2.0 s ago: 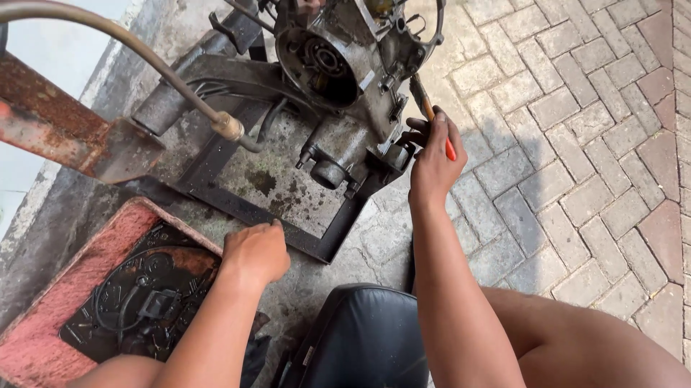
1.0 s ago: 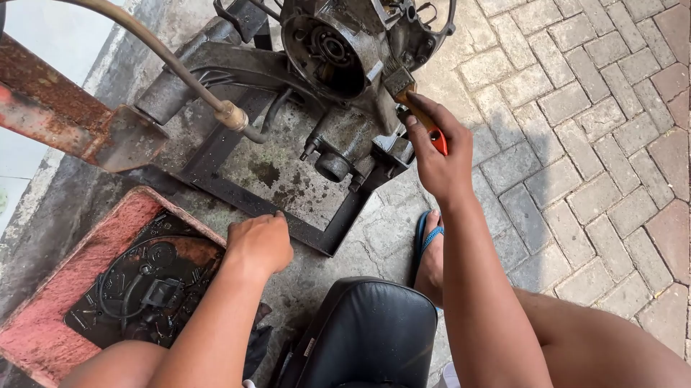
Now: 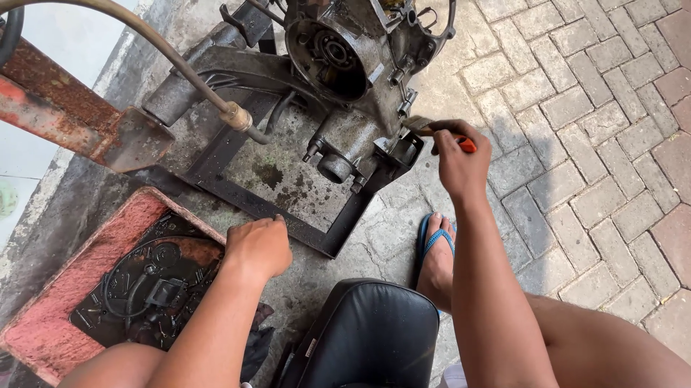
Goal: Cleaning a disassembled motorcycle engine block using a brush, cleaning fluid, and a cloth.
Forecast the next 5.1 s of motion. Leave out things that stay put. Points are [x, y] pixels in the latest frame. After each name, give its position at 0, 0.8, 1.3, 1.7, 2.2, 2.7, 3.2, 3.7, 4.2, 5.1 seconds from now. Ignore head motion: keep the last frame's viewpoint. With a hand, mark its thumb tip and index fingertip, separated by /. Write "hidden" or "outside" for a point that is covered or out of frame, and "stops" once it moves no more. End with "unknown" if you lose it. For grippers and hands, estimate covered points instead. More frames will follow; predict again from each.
paintbrush with yellow and red handle: [434, 130] [415, 134] [422, 151] [422, 149] [382, 175] [312, 245] [312, 280] [318, 260] [356, 252] [304, 173]
clear plastic bottle with dark cap: [4, 198] [4, 198] [4, 198] [4, 198] [4, 198] [4, 198] outside outside [203, 243] [363, 214]
left hand: [271, 245]/[275, 224] [269, 256]/[276, 226] [274, 248]/[278, 227] [269, 247]/[276, 226] [233, 224]/[222, 179] outside outside outside [203, 252]/[214, 202] [377, 262]/[339, 162]
right hand: [435, 133]/[424, 123] [420, 101]/[430, 128] [439, 133]/[431, 151] [428, 140]/[419, 148] [382, 166]/[382, 172] [302, 257]/[308, 250] [305, 291]/[309, 286] [329, 267]/[336, 266] [344, 265]/[359, 261] [380, 186]/[375, 166]

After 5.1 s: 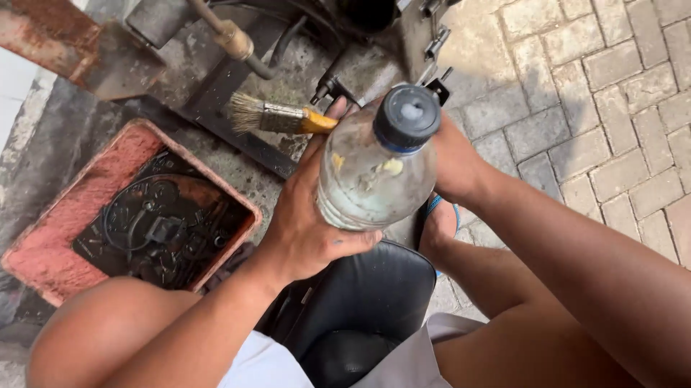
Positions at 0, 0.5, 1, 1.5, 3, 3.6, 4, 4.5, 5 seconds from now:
paintbrush with yellow and red handle: [310, 121] [314, 99] [282, 73] [289, 70] [297, 85] [294, 86] [287, 82] [289, 135] [287, 170]
clear plastic bottle with dark cap: [373, 172] [376, 144] [474, 54] [538, 83] [586, 92] [584, 117] [531, 149] [427, 106] [368, 80]
left hand: [385, 231]/[352, 112] [398, 200]/[340, 82] [346, 129]/[314, 86] [331, 131]/[302, 84] [333, 154]/[306, 100] [327, 152]/[303, 99] [322, 156]/[295, 95] [311, 188]/[301, 164] [296, 209]/[297, 199]
right hand: [395, 143]/[391, 118] [379, 202]/[391, 134] [443, 115]/[483, 25] [463, 88]/[523, 24] [501, 88]/[569, 25] [505, 134]/[559, 47] [459, 164]/[504, 73] [356, 113]/[408, 59] [289, 96]/[347, 31]

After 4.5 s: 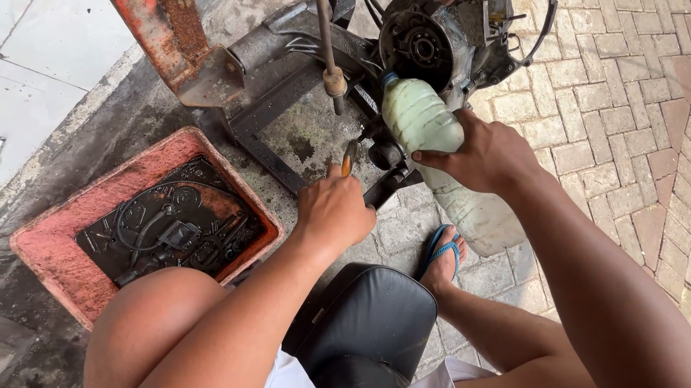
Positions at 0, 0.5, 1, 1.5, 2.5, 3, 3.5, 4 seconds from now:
paintbrush with yellow and red handle: [347, 166] [332, 195] [341, 198] [340, 202] stops
clear plastic bottle with dark cap: [450, 164] [405, 134] [514, 217] [574, 182] [613, 116] [636, 79] [596, 188] [529, 220]
left hand: [360, 212]/[348, 192] [336, 230]/[333, 223] [345, 227]/[338, 233] [341, 237]/[336, 233] [333, 239]/[332, 225] [336, 238]/[332, 233] [341, 245]/[334, 235] [342, 245]/[333, 242]
right hand: [412, 157]/[450, 126] [366, 135]/[411, 97] [472, 216]/[509, 159] [536, 184]/[585, 130] unknown

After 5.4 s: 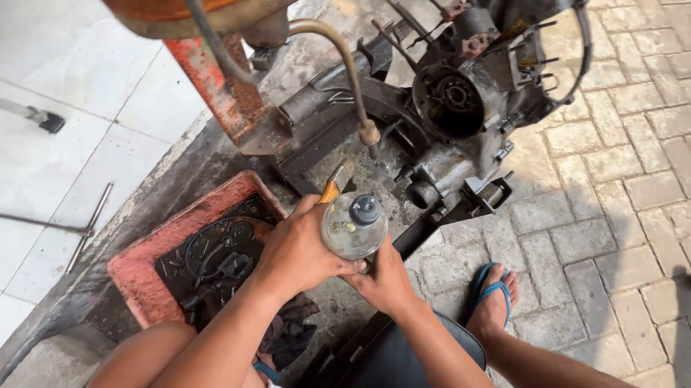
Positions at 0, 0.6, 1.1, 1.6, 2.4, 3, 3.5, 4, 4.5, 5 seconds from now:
paintbrush with yellow and red handle: [329, 193] [245, 204] [127, 206] [163, 263] [166, 301] [178, 286] [284, 232] [328, 254] [317, 235] [307, 218]
clear plastic bottle with dark cap: [354, 228] [293, 218] [243, 178] hidden hidden [126, 159] stops
dark dirty cloth rag: [292, 325] [292, 325] hidden hidden [275, 336] [298, 325] [454, 278] [514, 245] [539, 229] [508, 83]
left hand: [357, 264]/[339, 215] [245, 280]/[229, 260] [104, 258]/[110, 227] [136, 290]/[143, 268] [158, 321]/[167, 299] [169, 306]/[165, 289] [274, 233]/[289, 214] [320, 250]/[338, 248] [340, 260]/[351, 249] [405, 279]/[412, 277]
right hand: [344, 267]/[371, 221] [269, 271]/[289, 222] [190, 237]/[201, 180] [65, 216]/[66, 200] [291, 364]/[301, 317] [323, 346]/[325, 332] [473, 320]/[470, 282] [529, 280]/[500, 249] [531, 229]/[534, 211] [460, 101]/[500, 47]

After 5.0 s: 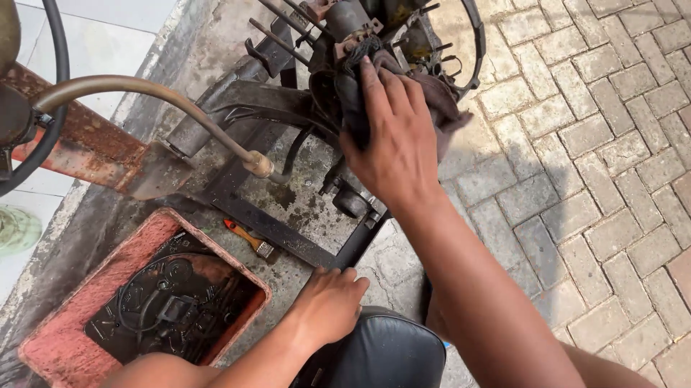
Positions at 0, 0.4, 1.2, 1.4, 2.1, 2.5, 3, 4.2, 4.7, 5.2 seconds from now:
dark dirty cloth rag: [391, 95] [376, 82] [391, 93] [394, 121] [400, 148] [409, 152] [412, 152] [415, 59] outside outside
left hand: [348, 297]/[357, 292] [327, 300]/[345, 286] [311, 312]/[340, 292] [309, 314]/[338, 292] [311, 319]/[332, 291] [311, 329]/[322, 297] [307, 334]/[318, 302] [317, 327]/[330, 306] [342, 335]/[333, 304] [337, 321]/[338, 290]
right hand: [352, 116]/[376, 53] [372, 116]/[375, 70] [372, 140]/[384, 91] [375, 149]/[389, 102] [398, 165]/[407, 153] [392, 159]/[401, 147] [395, 162]/[406, 146] [427, 61]/[441, 73] outside outside

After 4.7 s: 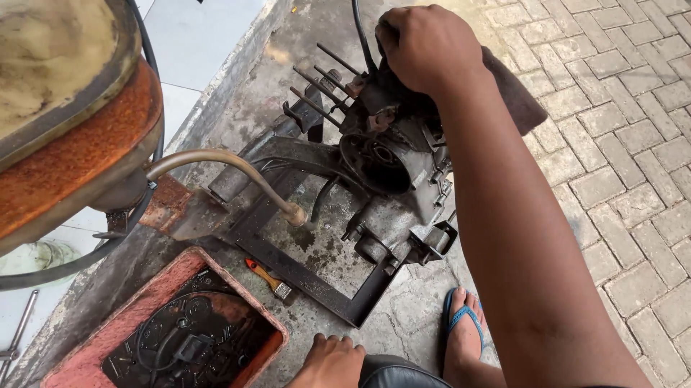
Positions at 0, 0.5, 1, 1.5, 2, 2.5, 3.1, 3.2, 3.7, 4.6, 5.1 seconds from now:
dark dirty cloth rag: [453, 81] [489, 86] [427, 78] [499, 167] [492, 156] [444, 147] [524, 172] [508, 154] [449, 193] [440, 212] [424, 169]
left hand: outside/[356, 358] [361, 377]/[361, 343] [342, 364]/[354, 345] [342, 379]/[355, 345] [346, 355]/[361, 317] [361, 267]/[356, 233] [372, 282]/[373, 240] [370, 284]/[372, 239] [370, 290]/[372, 238] [370, 290]/[375, 242] [369, 287]/[373, 245]
right hand: [386, 31]/[400, 41] [518, 44]/[520, 32] [434, 83]/[432, 45] [543, 201]/[533, 191] [513, 184]/[508, 199] [439, 177]/[435, 144] [635, 176]/[655, 173] [675, 151]/outside [434, 188]/[447, 159] [400, 224]/[427, 201] [389, 202]/[403, 153]

